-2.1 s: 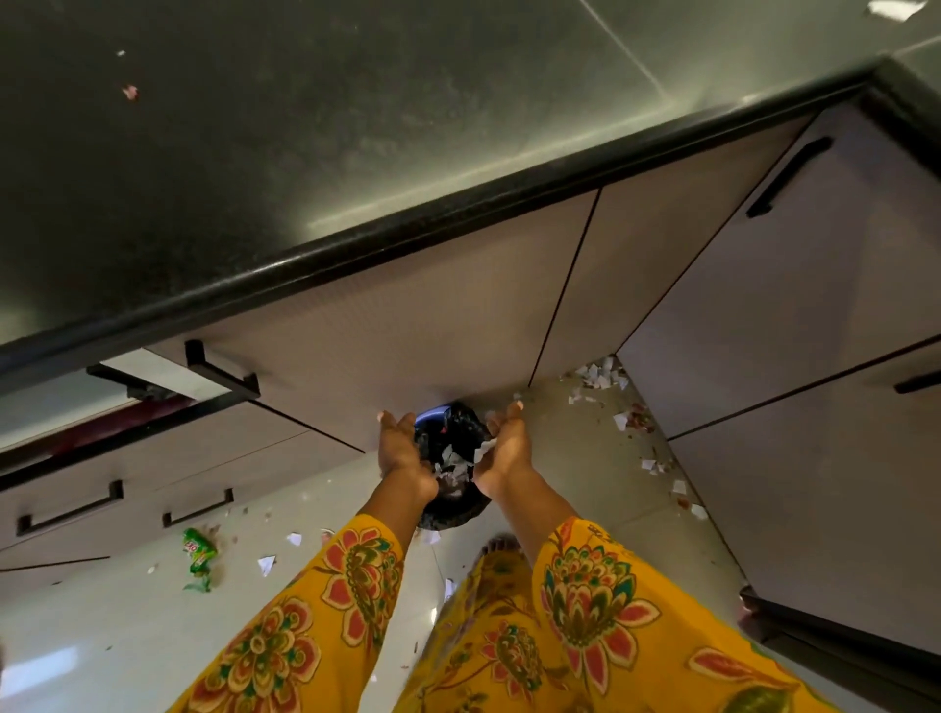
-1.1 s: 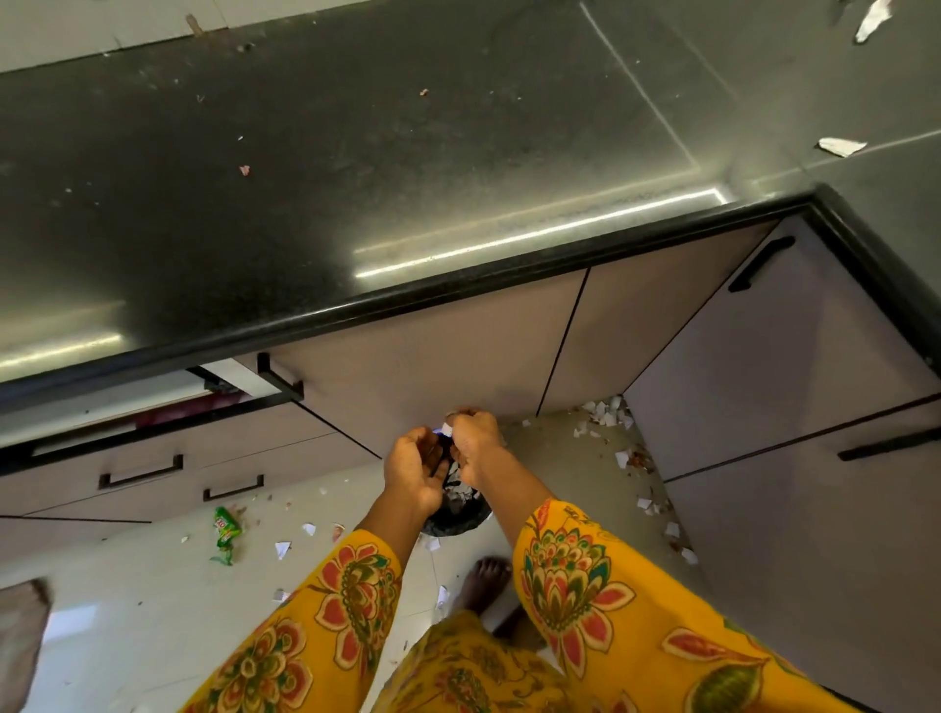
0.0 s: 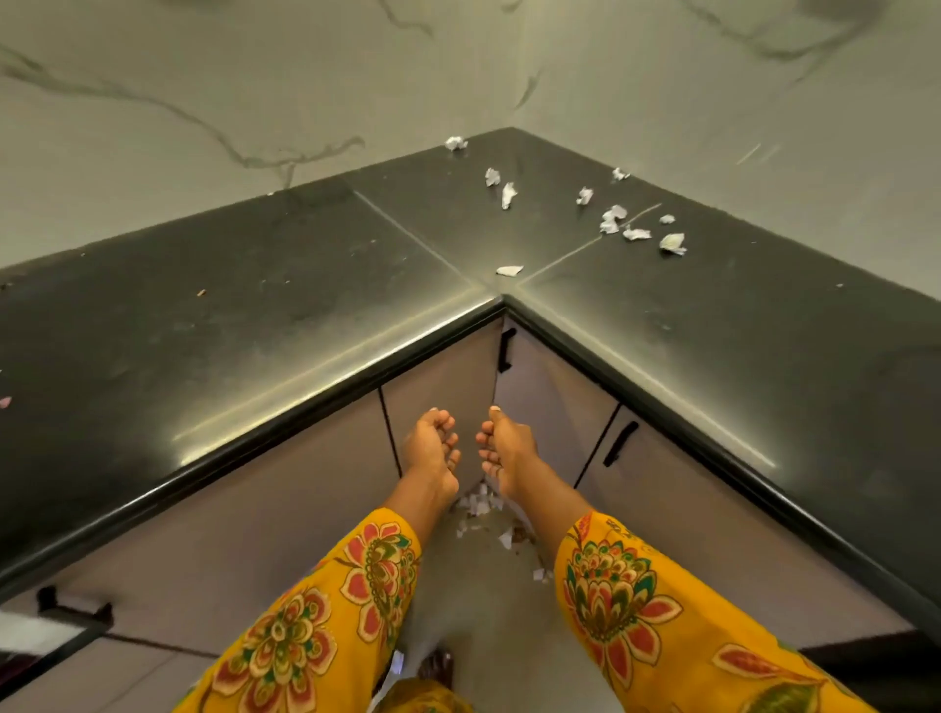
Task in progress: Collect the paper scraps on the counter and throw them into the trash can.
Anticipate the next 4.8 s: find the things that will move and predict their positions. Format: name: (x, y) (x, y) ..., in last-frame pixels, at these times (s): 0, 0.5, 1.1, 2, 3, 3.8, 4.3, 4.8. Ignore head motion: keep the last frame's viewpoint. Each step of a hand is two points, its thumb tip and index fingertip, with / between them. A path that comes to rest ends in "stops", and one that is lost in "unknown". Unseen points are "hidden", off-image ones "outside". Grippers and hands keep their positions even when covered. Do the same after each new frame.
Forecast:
left hand: (440, 412)/(455, 409) (532, 296)/(541, 299) (543, 240)/(511, 234) (610, 201)/(581, 189) (631, 206)/(631, 227) (636, 230)/(638, 224) (602, 213)/(606, 209) (606, 214)/(611, 209)
right hand: (490, 410)/(476, 429) (560, 307)/(562, 313) (599, 251)/(649, 240) (608, 228)/(656, 207) (648, 204)/(628, 214) (638, 222)/(628, 218) (630, 216)/(623, 222) (636, 264)/(629, 247)

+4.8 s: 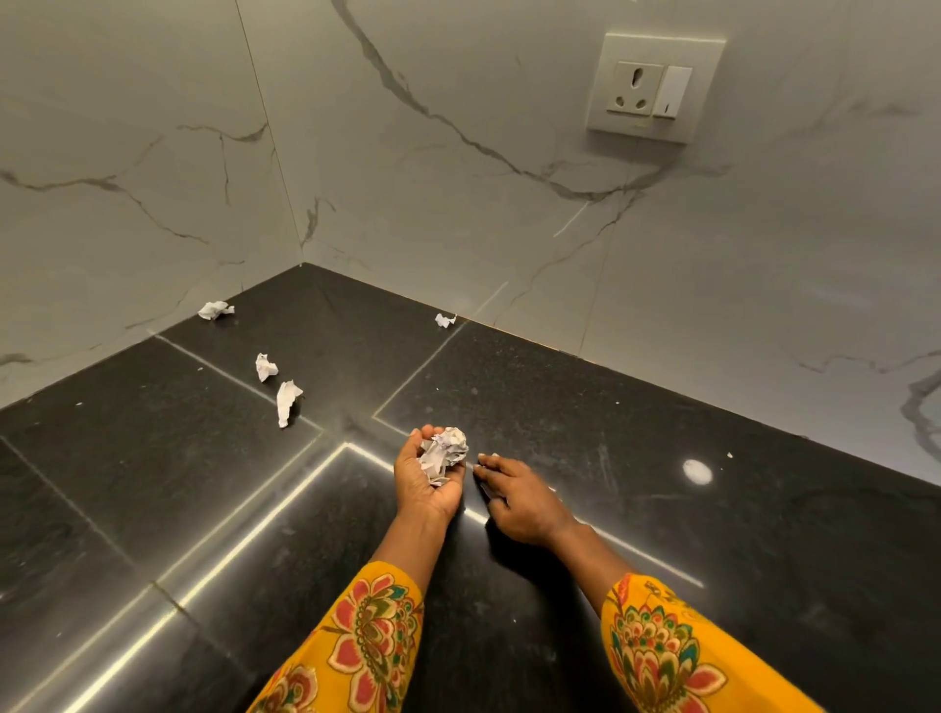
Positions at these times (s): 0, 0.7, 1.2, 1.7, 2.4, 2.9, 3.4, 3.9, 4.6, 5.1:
large handful of crumpled paper scraps: (443, 453) (447, 553) outside outside outside outside hidden hidden hidden hidden
left hand: (427, 429)/(431, 428) (421, 508)/(426, 522) (306, 684)/(315, 684) outside outside outside outside outside (278, 574)/(326, 560) (342, 475)/(347, 464)
right hand: (488, 491)/(474, 457) (464, 520)/(460, 513) (342, 690)/(307, 708) outside outside outside outside outside (354, 584)/(370, 562) (399, 474)/(410, 466)

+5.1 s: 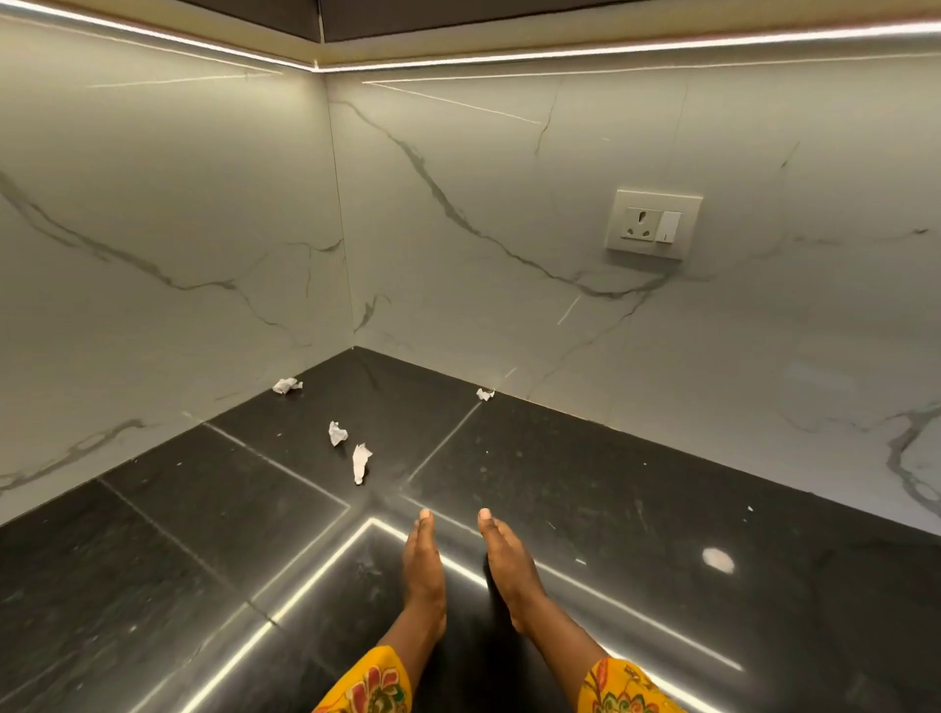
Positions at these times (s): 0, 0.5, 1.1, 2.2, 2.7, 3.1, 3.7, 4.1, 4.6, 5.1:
small handful of crumpled paper scraps: (340, 435) (340, 435) (340, 435) (299, 387) (354, 415) (415, 485) (424, 515) (476, 569) (439, 700) outside
left hand: (430, 515)/(426, 511) (413, 476)/(391, 463) (380, 431)/(344, 411) (328, 389)/(302, 386) (368, 416)/(363, 424) (407, 459)/(408, 458) (417, 510)/(420, 502) (475, 538)/(476, 547) (386, 657)/(423, 659) outside
right hand: (481, 512)/(481, 511) (425, 512)/(448, 482) (437, 440)/(459, 414) (448, 424)/(472, 402) (445, 426)/(441, 424) (397, 498)/(410, 448) (433, 521)/(420, 523) (476, 526)/(453, 550) (426, 655)/(419, 670) outside

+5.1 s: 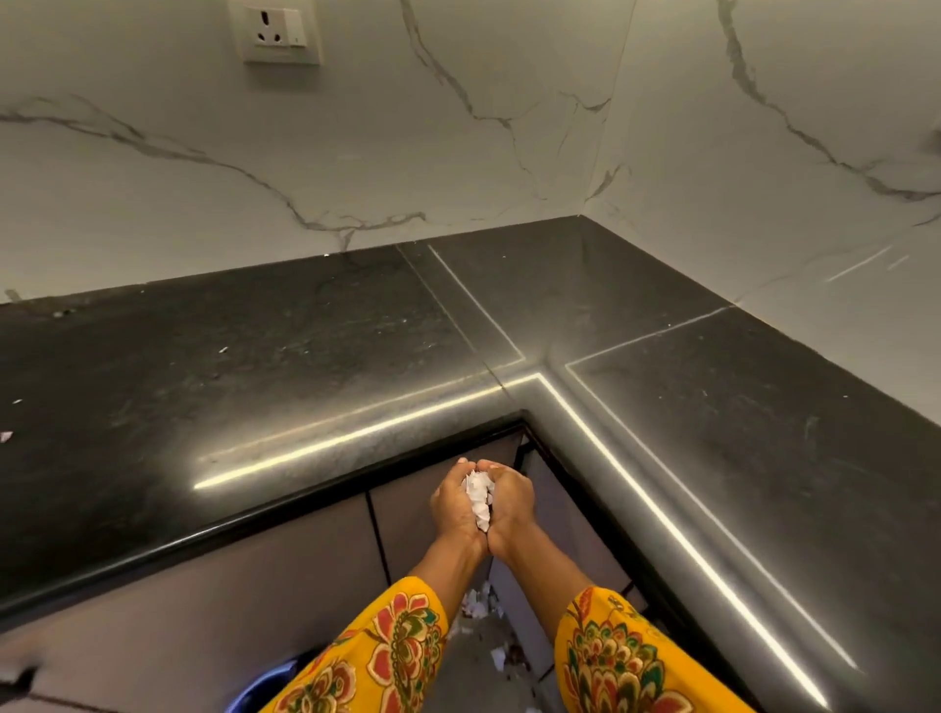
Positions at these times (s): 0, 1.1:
small handful of crumpled paper scraps: (478, 497) outside
left hand: (469, 463)/(476, 471) outside
right hand: (479, 477)/(478, 475) outside

